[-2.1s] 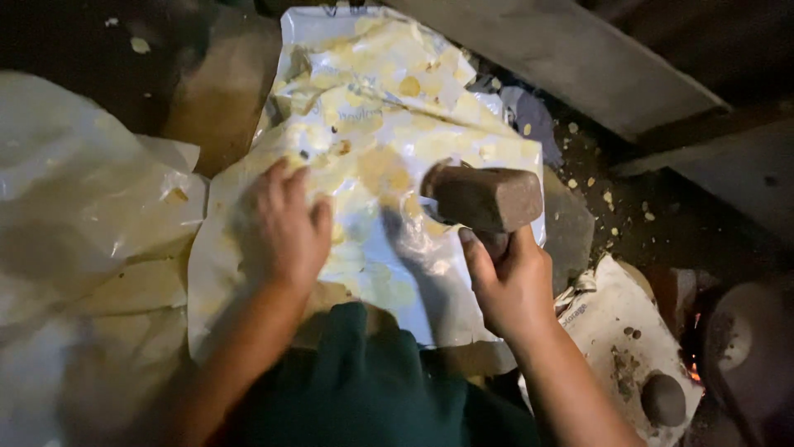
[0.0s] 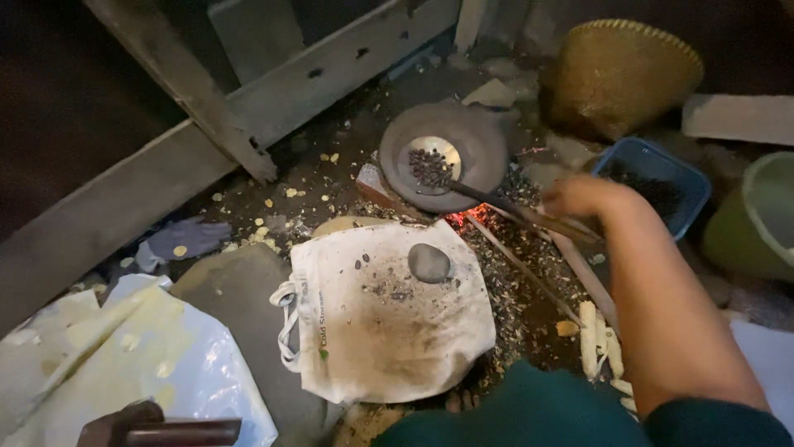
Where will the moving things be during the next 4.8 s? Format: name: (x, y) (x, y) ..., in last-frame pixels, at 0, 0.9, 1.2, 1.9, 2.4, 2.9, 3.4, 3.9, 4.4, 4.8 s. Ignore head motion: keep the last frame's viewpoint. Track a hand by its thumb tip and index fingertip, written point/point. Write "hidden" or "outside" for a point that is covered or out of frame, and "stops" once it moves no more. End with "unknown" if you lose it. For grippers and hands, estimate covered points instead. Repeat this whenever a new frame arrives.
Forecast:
round grey stone: (429, 262) (429, 262) (429, 262) (429, 262) (419, 258) (423, 258) (429, 280) (419, 282) (409, 279) (398, 274)
handful of dark roasted seeds: hidden (426, 167) (410, 208) (387, 301) (391, 300) (389, 299) (385, 300) (371, 299) stops
right hand: (534, 209)/(544, 203) (423, 169)/(431, 165) (410, 197)/(406, 195) (438, 291)/(435, 267) (426, 281)/(418, 249) (439, 275)/(434, 242) (428, 295)/(426, 266) (413, 298)/(420, 271) (408, 297)/(403, 269) (394, 287)/(398, 263)

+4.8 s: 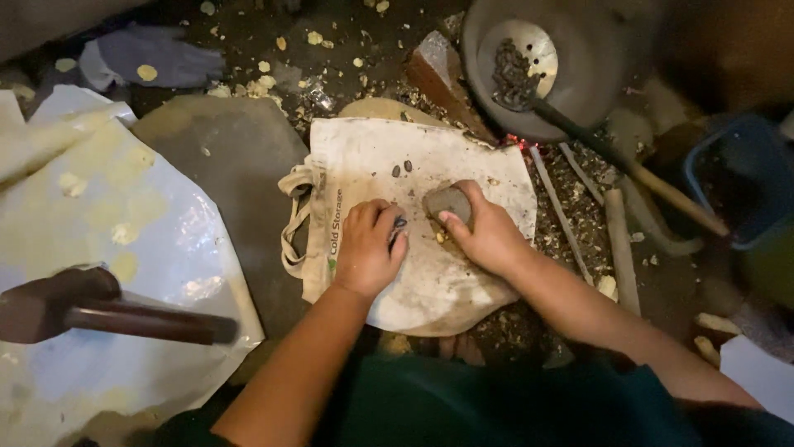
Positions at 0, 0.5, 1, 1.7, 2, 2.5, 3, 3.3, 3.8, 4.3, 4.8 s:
round grey stone: (447, 205) (441, 213) (440, 205) (433, 214) (434, 217) (423, 223) (436, 217) (408, 214) (418, 192) (415, 205) (409, 213)
handful of dark roasted seeds: (397, 225) (408, 222) (388, 221) (391, 228) (392, 231) (399, 224) (405, 217) (396, 218) (379, 220) (377, 220) (379, 228)
left hand: (406, 230)/(402, 214) (418, 231)/(410, 208) (394, 223)/(394, 212) (395, 233)/(399, 212) (398, 232)/(398, 221) (385, 234)/(389, 212) (407, 224)/(399, 209) (383, 238)/(384, 221) (382, 227)/(382, 218) (384, 222)/(380, 211) (389, 237)/(381, 212)
right hand: (440, 219)/(450, 190) (441, 239)/(443, 201) (436, 214)/(445, 188) (434, 241)/(435, 206) (436, 233)/(441, 201) (426, 237)/(425, 201) (435, 243)/(434, 205) (415, 238)/(414, 202) (418, 214)/(425, 184) (421, 229)/(424, 200) (416, 234)/(407, 195)

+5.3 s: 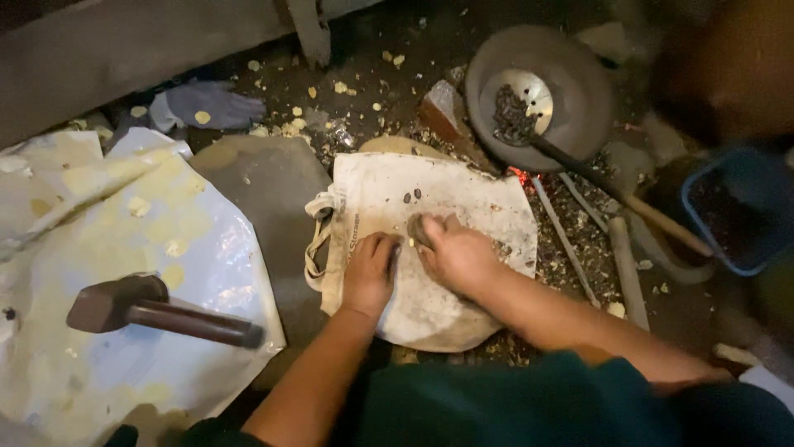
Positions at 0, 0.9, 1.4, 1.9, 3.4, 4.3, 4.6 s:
round grey stone: (422, 230) (461, 205) (467, 211) stops
long-handled perforated ladle: (581, 171) (581, 171) (581, 171) (574, 180) (561, 172) stops
left hand: (396, 256)/(400, 241) (432, 271)/(407, 230) (426, 266)/(409, 233) (422, 267)/(408, 231) (420, 263)/(409, 231) (468, 293)/(460, 271) (472, 297)/(462, 285)
right hand: (424, 253)/(428, 223) (460, 230)/(455, 193) (621, 196)/(663, 186) (628, 238)/(625, 221) (461, 285)/(456, 271) (459, 274)/(461, 286) (466, 278)/(469, 295)

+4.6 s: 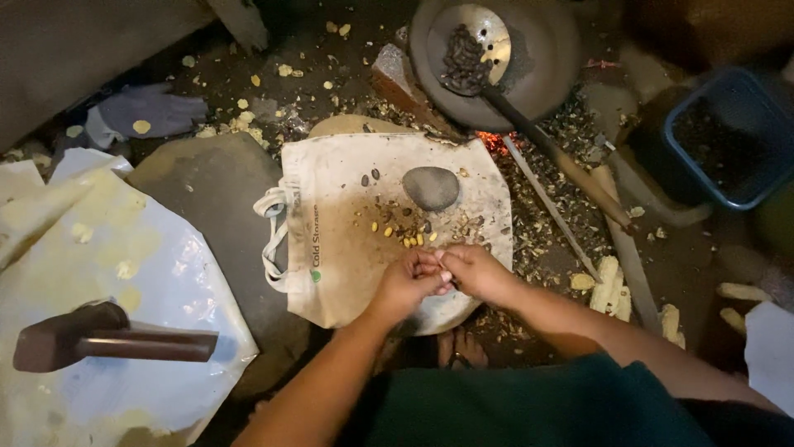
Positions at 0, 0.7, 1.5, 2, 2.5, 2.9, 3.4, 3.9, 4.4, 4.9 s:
short-handled metal hammer: (104, 340) (104, 340) (104, 340) (104, 340) (104, 340) (104, 340) (202, 266) (135, 179) (171, 230) (134, 218)
handful of yellow kernels: (411, 238) (411, 238) (399, 238) (374, 249) (349, 222) outside outside (61, 329) stops
left hand: (451, 274)/(441, 262) (406, 252)/(392, 248) (388, 245)/(392, 224) (376, 223)/(386, 234) (354, 181)/(367, 197) outside (84, 297)/(90, 283) (172, 245)/(171, 227) (84, 275)/(76, 270) (115, 270)/(80, 260)
right hand: (439, 257)/(444, 274) (441, 244)/(441, 236) (421, 259)/(413, 238) (412, 254)/(413, 241) (430, 197)/(422, 171) (150, 357)/(150, 317) (208, 295)/(234, 261) (160, 221)/(187, 209) (174, 253)/(213, 226) (145, 247)/(184, 227)

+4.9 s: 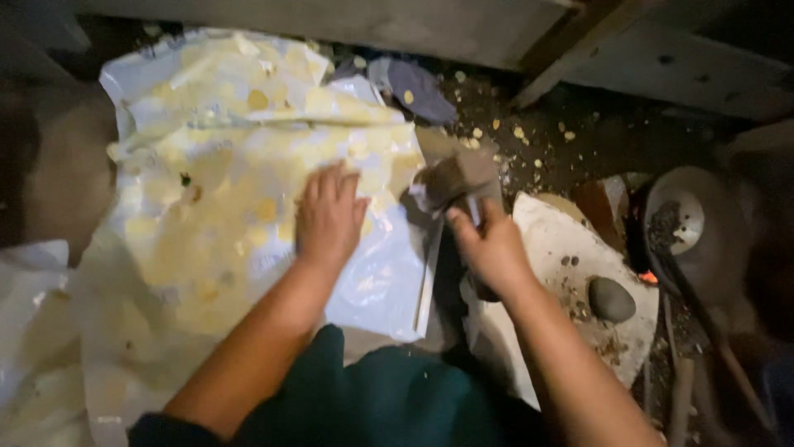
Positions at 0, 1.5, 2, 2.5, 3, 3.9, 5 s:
short-handled metal hammer: (459, 192) (447, 168) (445, 158) (446, 222) (422, 232) (450, 216) (420, 253)
left hand: (362, 202)/(354, 180) (321, 210)/(317, 198) (333, 208)/(318, 172) (381, 215)/(383, 210) (332, 214)/(329, 200) (368, 233)/(367, 206) (353, 251)/(347, 240)
right hand: (445, 216)/(464, 217) (432, 188)/(454, 187) (429, 188)/(452, 194) (436, 242)/(456, 246) (414, 252)/(442, 242) (434, 269)/(453, 256) (415, 292)/(440, 271)

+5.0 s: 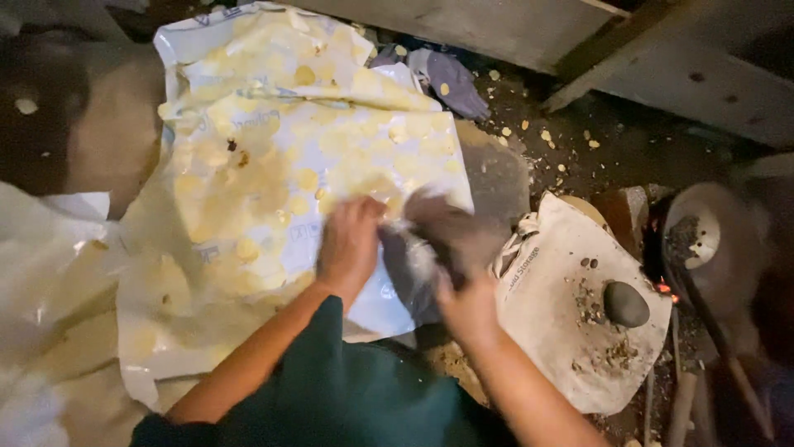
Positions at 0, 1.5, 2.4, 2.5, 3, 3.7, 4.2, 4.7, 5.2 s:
short-handled metal hammer: (447, 236) (389, 237) (387, 226) (389, 235) (420, 274) stops
long-handled perforated ladle: (706, 315) (706, 315) (706, 315) (706, 315) (706, 315) (706, 315) (717, 319) (753, 335) (715, 324)
left hand: (386, 226)/(381, 215) (324, 210)/(295, 175) (341, 211)/(310, 171) (341, 200)/(310, 161) (325, 181)/(295, 142) (588, 266)/(590, 234) (583, 320)/(566, 309) (591, 319)/(574, 309) (592, 321)/(577, 314)
right hand: (444, 269)/(469, 253) (387, 264)/(410, 252) (386, 263)/(407, 250) (389, 266)/(410, 254) (517, 289)/(528, 276) (612, 366)/(611, 358) (750, 385)/(737, 379) (782, 390)/(765, 374) (751, 347)/(753, 353)

